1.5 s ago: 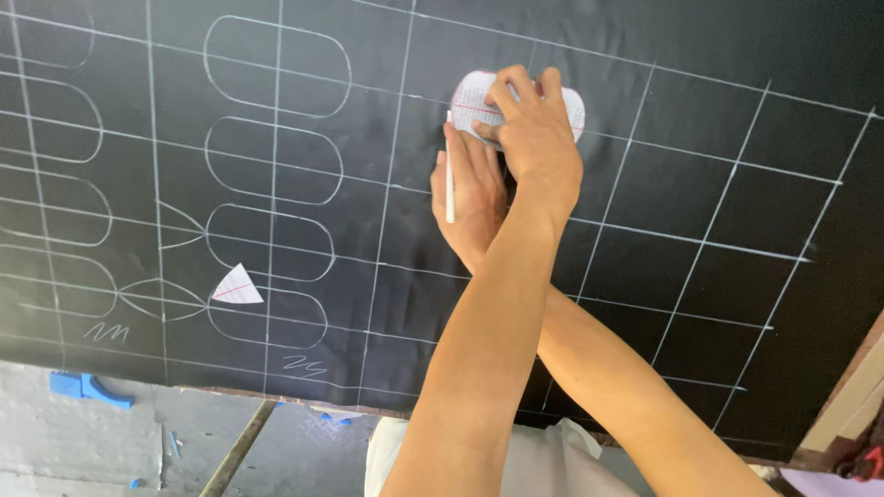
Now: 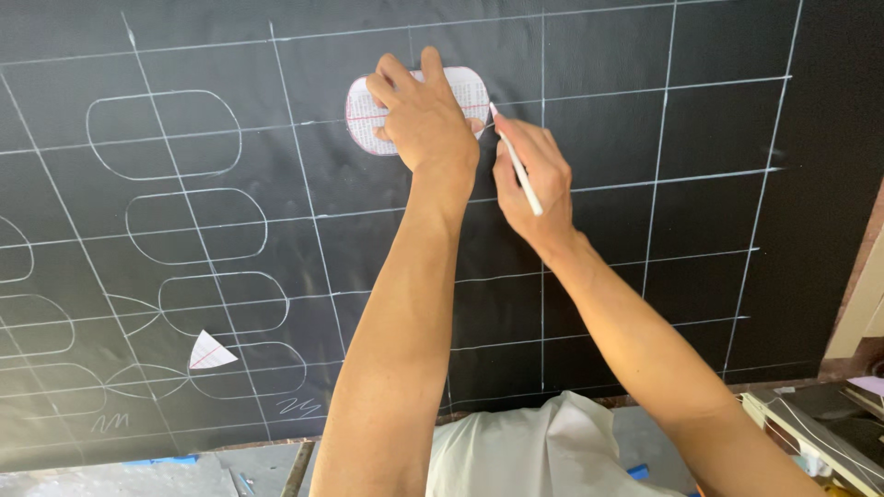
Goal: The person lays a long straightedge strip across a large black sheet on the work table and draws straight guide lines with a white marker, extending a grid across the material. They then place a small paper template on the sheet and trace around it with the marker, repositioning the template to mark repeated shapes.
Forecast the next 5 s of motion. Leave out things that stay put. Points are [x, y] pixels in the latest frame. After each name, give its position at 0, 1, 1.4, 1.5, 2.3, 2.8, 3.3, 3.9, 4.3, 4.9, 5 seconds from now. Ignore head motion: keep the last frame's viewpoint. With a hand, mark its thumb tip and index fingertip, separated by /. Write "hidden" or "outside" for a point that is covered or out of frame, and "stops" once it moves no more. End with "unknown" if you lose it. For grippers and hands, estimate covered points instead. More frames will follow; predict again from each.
rounded oblong paper template: [417, 110] [422, 108] [422, 103] [422, 104] [428, 191] stops
white marker pencil: [517, 160] [418, 36] [515, 3] [562, 66] [519, 236] [517, 243] [518, 235] [517, 239] [525, 235] stops
left hand: [471, 132]/[422, 67] [478, 120]/[435, 86] [478, 123]/[432, 58] [479, 129]/[433, 61] [471, 240]/[437, 197] [458, 245]/[435, 201] [461, 248]/[436, 202] stops
right hand: [506, 148]/[501, 117] [400, 62]/[377, 63] outside [535, 50]/[521, 23] [499, 239]/[490, 206] [498, 246]/[490, 213] [499, 236]/[489, 205] [498, 241]/[488, 209] [509, 232]/[501, 203] [509, 228]/[498, 210] [506, 232]/[495, 213]

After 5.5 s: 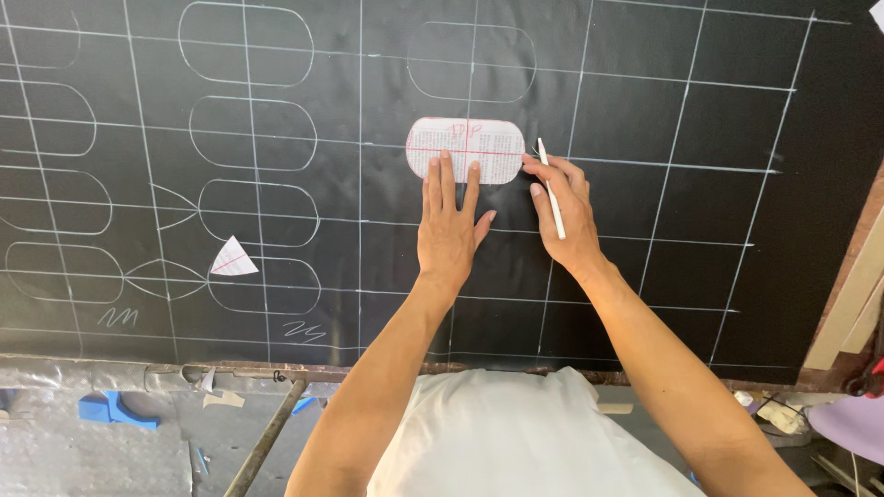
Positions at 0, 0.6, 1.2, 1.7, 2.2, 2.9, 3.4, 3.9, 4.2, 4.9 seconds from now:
white marker pencil: [551, 188] [549, 192] [549, 191] [519, 119] [389, 139] [384, 121] [392, 130] [428, 73] [473, 69] [565, 110]
left hand: [493, 212]/[473, 162] [490, 177]/[477, 139] [490, 180]/[477, 138] [485, 186]/[481, 142] [491, 190]/[492, 133] [493, 187]/[489, 136] [495, 187]/[491, 138] [492, 186]/[488, 138] [491, 186]/[489, 139] [486, 197]/[487, 138]
right hand: [532, 189]/[525, 170] [529, 193]/[523, 172] [529, 193]/[524, 173] [484, 124]/[474, 118] [383, 161]/[396, 153] [381, 143]/[391, 135] [391, 153]/[401, 146] [413, 99]/[422, 97] [445, 88]/[453, 89] [537, 109]/[538, 109]

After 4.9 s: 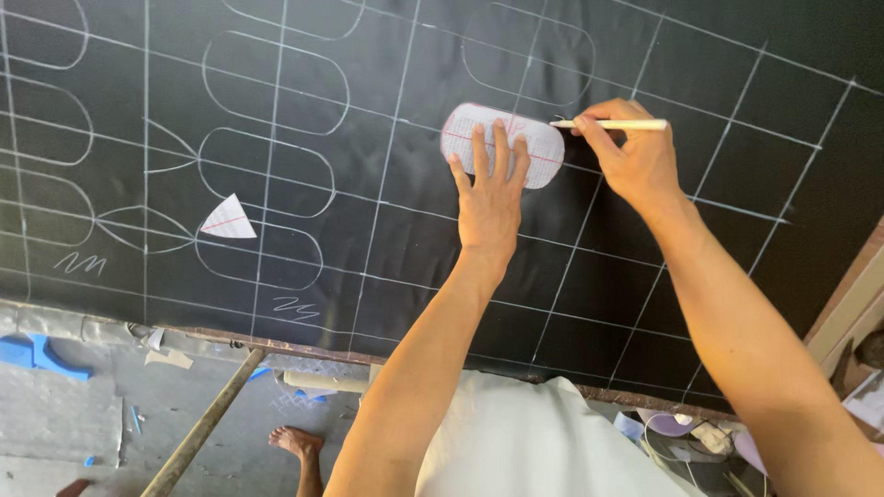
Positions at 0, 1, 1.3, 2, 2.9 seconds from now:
white marker pencil: [609, 124] [455, 199] [447, 197] [467, 192] [552, 237]
left hand: [503, 196]/[518, 137] [508, 177]/[508, 122] [503, 177]/[504, 128] [508, 179]/[505, 126] [522, 178]/[504, 127]
right hand: [581, 118]/[582, 118] [447, 210]/[451, 180] [439, 187]/[439, 162] [460, 223]/[461, 191] [545, 230]/[554, 198]

